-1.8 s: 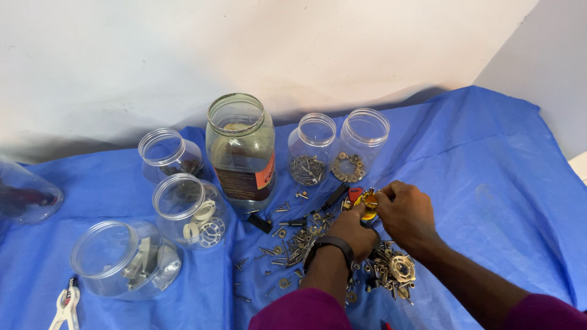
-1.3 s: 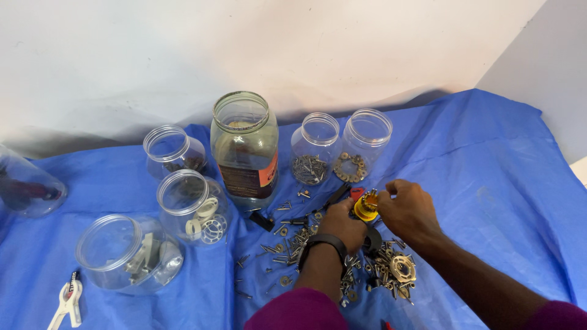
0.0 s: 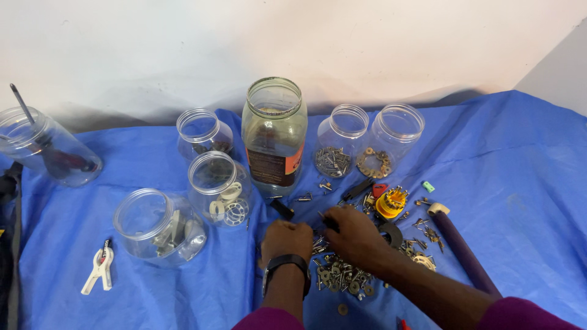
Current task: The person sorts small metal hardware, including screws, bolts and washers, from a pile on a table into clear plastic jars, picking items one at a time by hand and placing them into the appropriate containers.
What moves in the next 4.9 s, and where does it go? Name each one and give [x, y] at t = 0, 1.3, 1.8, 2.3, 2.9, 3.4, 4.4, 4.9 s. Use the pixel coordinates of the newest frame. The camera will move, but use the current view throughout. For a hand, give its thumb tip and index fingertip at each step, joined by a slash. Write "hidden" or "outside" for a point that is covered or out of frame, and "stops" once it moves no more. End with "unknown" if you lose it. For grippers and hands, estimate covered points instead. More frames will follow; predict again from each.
small black-handled metal piece: [328, 221] [193, 167] [190, 126] hidden hidden hidden hidden hidden
short black cylinder: [282, 209] [282, 209] [282, 209] [282, 209] [282, 209] [265, 218] stops
left hand: [302, 226]/[295, 230] [278, 224]/[282, 223] [286, 232]/[289, 231] [293, 229]/[286, 223] [289, 235]/[291, 225] [241, 222]/[254, 231] [285, 253]/[275, 235] [284, 255]/[275, 233]
right hand: [325, 230]/[327, 220] [199, 162]/[197, 172] [189, 133]/[188, 136] [203, 165]/[204, 169] [306, 242]/[309, 214] [284, 273]/[253, 251] [336, 280]/[309, 243] [341, 236]/[332, 229]

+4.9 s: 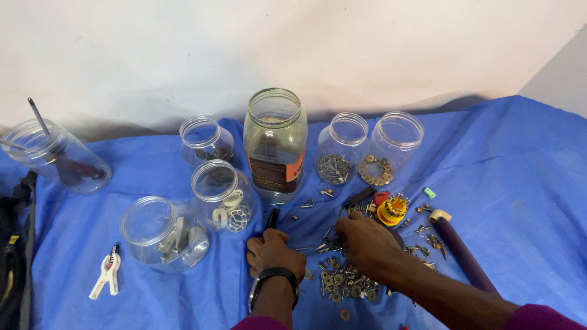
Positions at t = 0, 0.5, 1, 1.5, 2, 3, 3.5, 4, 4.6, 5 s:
handful of metal screws: [341, 235] [334, 223] [337, 220] [335, 224] [341, 224] [341, 222] [355, 230] [354, 228] [357, 232] [363, 229]
left hand: [292, 259]/[283, 238] [329, 216]/[334, 220] [329, 217]/[331, 209] [323, 220]/[327, 217] [316, 210]/[332, 215] [329, 219]/[328, 213] [350, 222]/[352, 216] [348, 231]/[346, 214] [350, 224]/[356, 209] [356, 219]/[352, 204]
right hand: [349, 241]/[339, 233] [342, 213]/[339, 212] [349, 220]/[333, 207] [347, 215]/[340, 213] [353, 204]/[348, 218] [354, 209]/[351, 215] [351, 214]/[342, 221] [352, 210]/[346, 217] [351, 207]/[335, 209] [356, 210]/[348, 214]

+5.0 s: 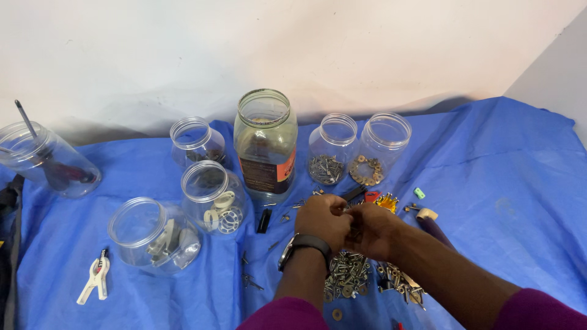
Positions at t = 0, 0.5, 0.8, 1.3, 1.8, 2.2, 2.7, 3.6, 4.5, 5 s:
handful of metal screws: [353, 229] [337, 236] [333, 236] [331, 240] [331, 221] [327, 225] [327, 225] [335, 224] [335, 232] [327, 237]
left hand: [346, 219]/[343, 204] [322, 239]/[316, 227] [324, 240]/[320, 230] [329, 239]/[326, 234] [326, 215]/[329, 211] [322, 217]/[323, 212] [323, 215]/[320, 216] [326, 218]/[324, 210] [333, 230]/[330, 218] [314, 230]/[309, 226]
right hand: [346, 210]/[339, 214] [345, 236]/[345, 224] [341, 237]/[337, 228] [333, 237]/[330, 235] [337, 213]/[331, 214] [336, 219]/[331, 215] [334, 217]/[328, 214] [347, 208]/[344, 217] [337, 216]/[332, 224] [340, 230]/[337, 226]

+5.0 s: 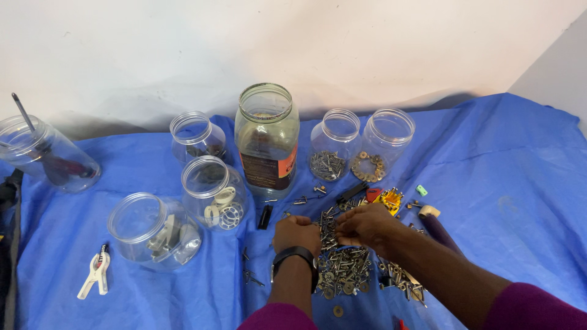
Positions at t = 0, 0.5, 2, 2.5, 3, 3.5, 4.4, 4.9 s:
handful of metal screws: [328, 234] [326, 232] [356, 117] [350, 117] [325, 165] stops
left hand: [315, 227]/[310, 223] [327, 237]/[318, 226] [339, 87]/[348, 107] [333, 82]/[345, 98] [323, 166]/[329, 168] [308, 229]/[304, 228] [314, 233]/[308, 215] [310, 233]/[311, 224]
right hand: [341, 227]/[338, 223] [336, 230]/[332, 227] [365, 116]/[347, 111] [360, 102]/[347, 105] [350, 164]/[342, 164] [333, 226]/[323, 216] [340, 217]/[344, 216] [344, 205]/[346, 213]

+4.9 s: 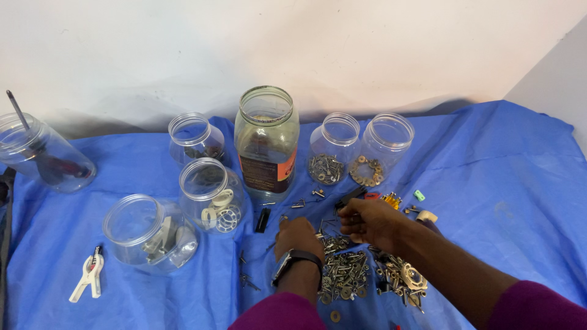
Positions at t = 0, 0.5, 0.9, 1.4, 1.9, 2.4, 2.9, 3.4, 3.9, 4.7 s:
small bunch of screws and bolts: [298, 204] [298, 204] [298, 204] [298, 204] [298, 204] [298, 204] [302, 206] [315, 198] [318, 204] [333, 205]
left hand: [308, 236]/[309, 227] [309, 240]/[301, 232] [306, 244]/[299, 232] [287, 227]/[281, 213] [292, 225]/[290, 219] [297, 226]/[292, 222] [310, 224]/[303, 202] [323, 220]/[311, 196] [317, 210]/[318, 203] [325, 195]/[319, 195]
right hand: [343, 209]/[345, 217] [351, 231]/[344, 223] [346, 216]/[347, 216] [326, 217]/[323, 211] [306, 233]/[294, 222] [310, 228]/[300, 227] [320, 212]/[312, 185] [320, 215]/[309, 194] [319, 214]/[307, 204] [325, 189]/[317, 196]

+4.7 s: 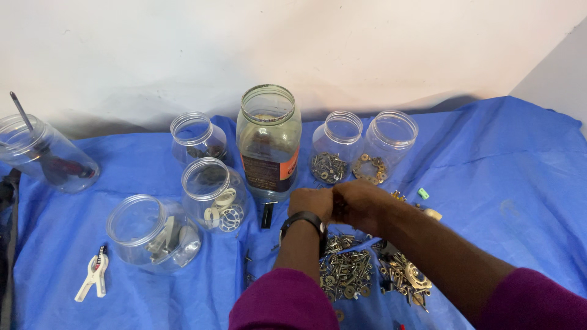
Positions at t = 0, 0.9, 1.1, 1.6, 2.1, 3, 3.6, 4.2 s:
small bunch of screws and bolts: [337, 205] [363, 122] [361, 121] [330, 169] stops
handful of metal bolts: hidden hidden hidden [339, 243] [330, 244] [332, 214] stops
left hand: [328, 196]/[323, 196] [345, 109]/[344, 117] [343, 113]/[342, 117] [328, 200]/[315, 208] [325, 230]/[319, 228] [329, 202]/[330, 198] [319, 207]/[323, 204] [318, 210]/[319, 211]
right hand: [329, 190]/[320, 197] [369, 105]/[352, 112] [367, 109]/[352, 111] [342, 210]/[336, 212] [322, 240]/[315, 242] [342, 203]/[328, 201] [337, 201]/[331, 207] [347, 216]/[325, 205]

